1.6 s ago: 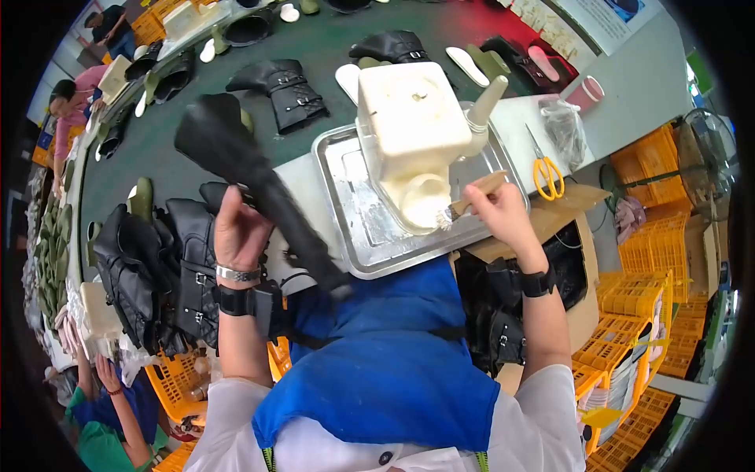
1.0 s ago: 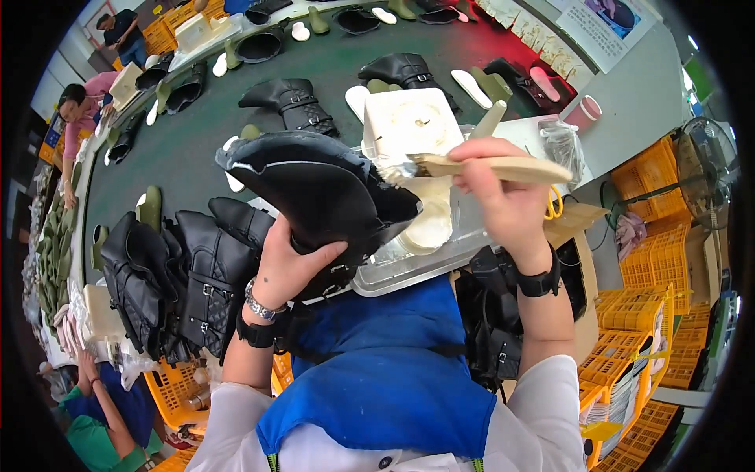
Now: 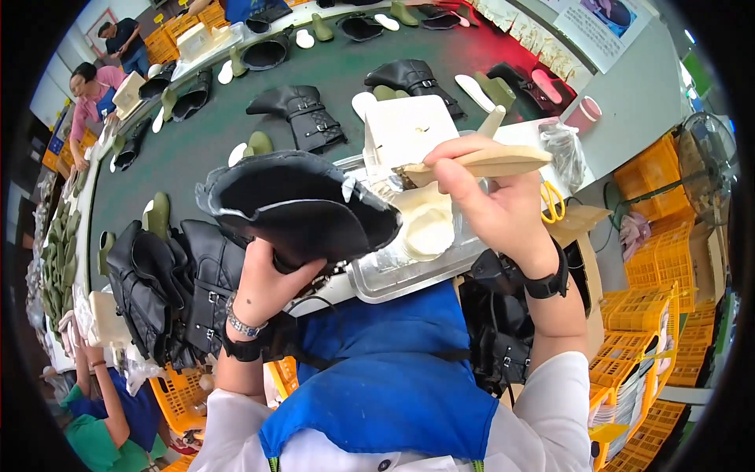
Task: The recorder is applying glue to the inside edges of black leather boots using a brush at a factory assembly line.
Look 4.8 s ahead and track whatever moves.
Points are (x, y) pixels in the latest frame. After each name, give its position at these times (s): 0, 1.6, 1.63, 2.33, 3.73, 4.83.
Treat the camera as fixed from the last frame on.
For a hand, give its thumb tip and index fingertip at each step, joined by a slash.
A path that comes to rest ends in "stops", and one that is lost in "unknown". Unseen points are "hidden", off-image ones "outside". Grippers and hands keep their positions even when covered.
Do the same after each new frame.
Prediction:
wooden-handled glue brush: (462, 168) (422, 203) (424, 203) (437, 212) (520, 216) (491, 225)
black buckled leather boot upper: (301, 212) (319, 258) (319, 258) (317, 236) (190, 113) (220, 166)
left hand: (320, 265)/(301, 227) (299, 241)/(289, 226) (298, 240)/(287, 225) (301, 237)/(300, 227) (189, 109)/(188, 112) (176, 175)/(168, 130)
right hand: (430, 174)/(426, 169) (401, 207)/(399, 207) (403, 209)/(400, 210) (442, 196)/(427, 202) (519, 216)/(516, 205) (484, 229)/(480, 209)

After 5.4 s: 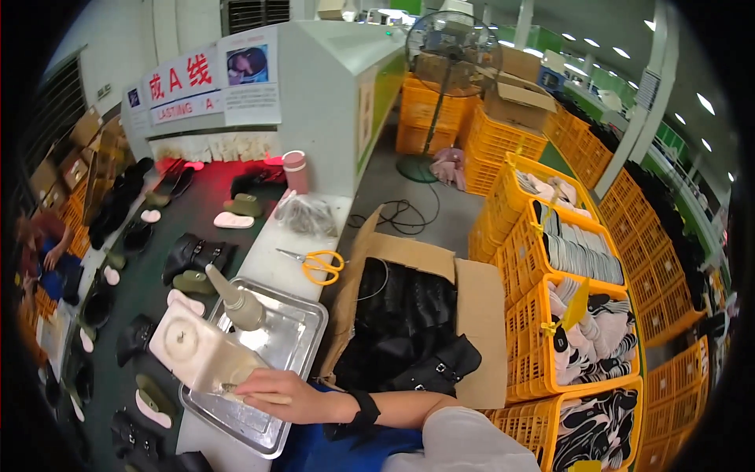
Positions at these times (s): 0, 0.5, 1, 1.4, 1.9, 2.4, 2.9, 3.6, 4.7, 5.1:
wooden-handled glue brush: (255, 394) (235, 368) (165, 421) (151, 422) (149, 429) (226, 360) (254, 332) (260, 361) (204, 402) (176, 385)
black buckled leather boot upper: outside hidden (145, 414) (132, 419) (146, 416) (147, 450) (188, 469) (240, 470) (233, 462) (217, 451)
right hand: (249, 401)/(238, 391) (225, 376)/(210, 364) (185, 460)/(175, 449) (173, 458)/(162, 450) (175, 471)/(150, 459) (233, 364)/(220, 353) (248, 330)/(248, 330) (254, 366)/(259, 363) (201, 409)/(200, 406) (174, 396)/(183, 392)

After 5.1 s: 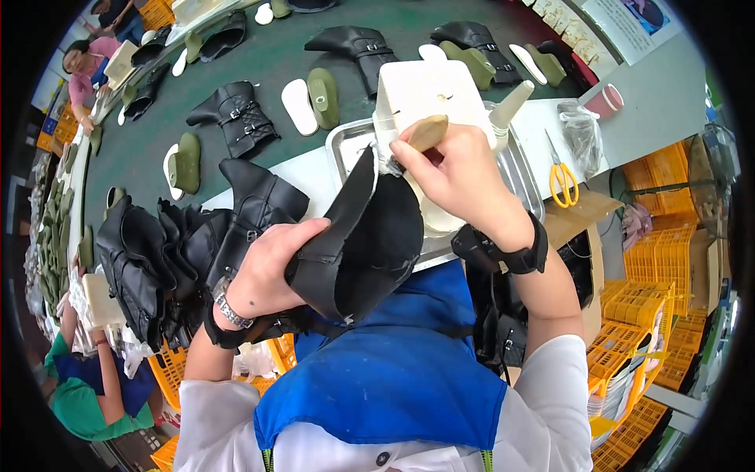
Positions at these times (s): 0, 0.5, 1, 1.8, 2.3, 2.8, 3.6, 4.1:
wooden-handled glue brush: (415, 142) (465, 136) (456, 132) (450, 163) (431, 177) (429, 178) (437, 189) (410, 229)
black buckled leather boot upper: (357, 242) (358, 227) (365, 242) (337, 187) (327, 168) (327, 154) (305, 140) (236, 150)
left hand: (329, 292)/(329, 227) (332, 273)/(332, 221) (336, 290)/(335, 234) (327, 250)/(307, 189) (310, 229)/(300, 175) (308, 217)/(297, 170) (293, 198)/(273, 152) (276, 215)/(202, 154)
right hand: (398, 150)/(413, 156) (448, 135)/(446, 140) (435, 132)/(435, 131) (442, 154)/(437, 156) (412, 175)/(414, 173) (409, 177)/(409, 173) (424, 190)/(421, 182) (405, 234)/(409, 236)

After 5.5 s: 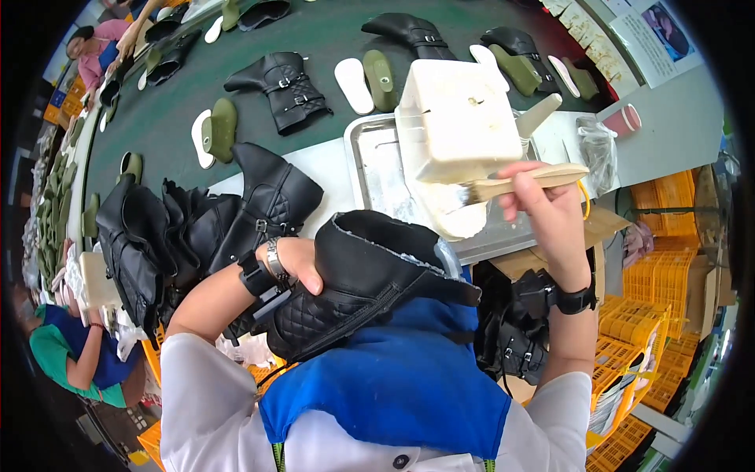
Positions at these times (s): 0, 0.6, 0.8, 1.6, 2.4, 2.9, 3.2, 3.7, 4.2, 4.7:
wooden-handled glue brush: (510, 184) (454, 228) (467, 226) (457, 228) (529, 218) (439, 245) (439, 237) (452, 221) (382, 227) (425, 196)
black buckled leather boot upper: (360, 283) (367, 283) (368, 286) (369, 288) (298, 110) (341, 139) (368, 125) (272, 86) (306, 115) (380, 104)
left hand: (305, 300)/(371, 270) (313, 298)/(379, 272) (312, 306)/(376, 276) (314, 309)/(374, 267) (299, 194)/(258, 145) (297, 178)/(292, 164) (318, 178)/(322, 169) (332, 158)/(234, 89) (296, 149)/(246, 119) (333, 178)/(334, 162)
right hand: (513, 178)/(499, 180) (443, 237)/(438, 222) (457, 232)/(454, 221) (444, 237)/(443, 227) (537, 213)/(518, 200) (419, 250)/(413, 238) (428, 238)/(434, 227) (435, 215)/(432, 199) (372, 229)/(388, 196) (393, 205)/(410, 208)

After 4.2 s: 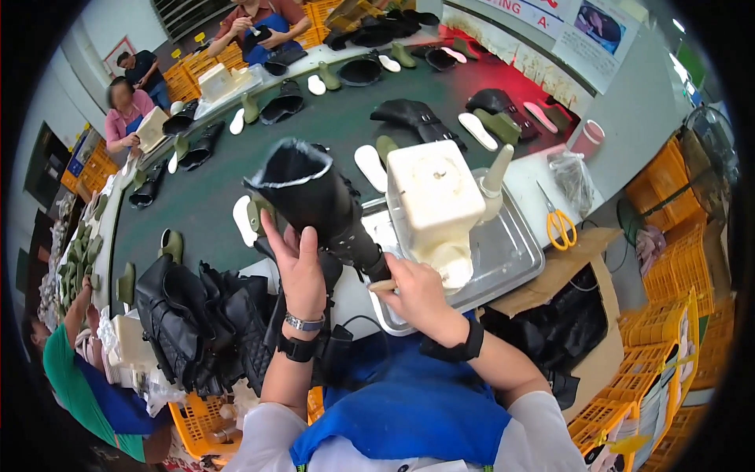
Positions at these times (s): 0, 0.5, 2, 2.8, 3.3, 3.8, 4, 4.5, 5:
wooden-handled glue brush: (385, 286) (412, 254) (465, 254) (450, 277) (419, 244) (414, 208) (427, 233) (407, 242) (412, 227)
black buckled leather boot upper: (316, 206) (347, 182) (227, 218) (217, 224) stops
black buckled leather boot upper: (298, 277) (298, 277) (298, 277) (309, 268) (316, 291) (368, 295) (359, 286) (325, 278) (316, 256)
left hand: (312, 231)/(272, 211) (342, 252)/(341, 240) (212, 210)/(205, 207) (282, 260)/(275, 245) (270, 304)/(266, 284) (322, 327)/(322, 305) (327, 325)/(328, 304) (395, 341)/(316, 274) (373, 298)/(306, 253)
right hand: (378, 289)/(386, 260) (388, 265)/(402, 266) (460, 261)/(457, 248) (447, 286)/(440, 273) (421, 265)/(410, 251) (399, 245)/(396, 218) (396, 253)/(399, 233) (386, 261)/(393, 262) (392, 238)/(395, 234)

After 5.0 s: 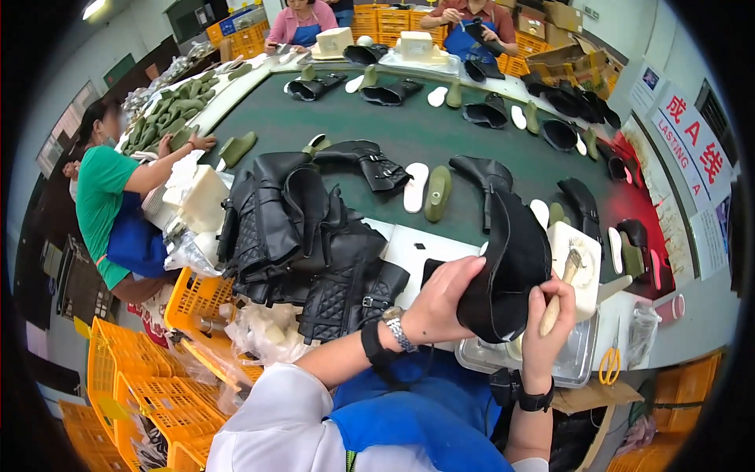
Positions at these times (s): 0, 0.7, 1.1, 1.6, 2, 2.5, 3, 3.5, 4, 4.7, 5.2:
wooden-handled glue brush: (559, 293) (595, 347) (596, 364) (587, 348) (589, 339) (592, 332) (569, 352) (551, 344) (577, 343) (571, 337) (564, 310)
black buckled leather boot upper: (507, 269) (554, 308) (542, 319) (529, 309) (546, 310) (544, 306) hidden hidden hidden hidden (523, 332)
left hand: (486, 324)/(482, 257) (511, 329)/(546, 259) (374, 186)/(369, 188) (377, 158)/(359, 145) (477, 352)/(541, 280) (465, 358)/(501, 269) unknown
right hand: (539, 291)/(545, 290) (574, 328)/(590, 331) (576, 346)/(590, 354) (565, 330)/(581, 334) (567, 324)/(582, 326) (600, 334)/(588, 313) (565, 348)/(563, 346) (544, 342)/(546, 343) (568, 339)/(568, 332) (558, 329)/(558, 327) (555, 308)/(554, 310)

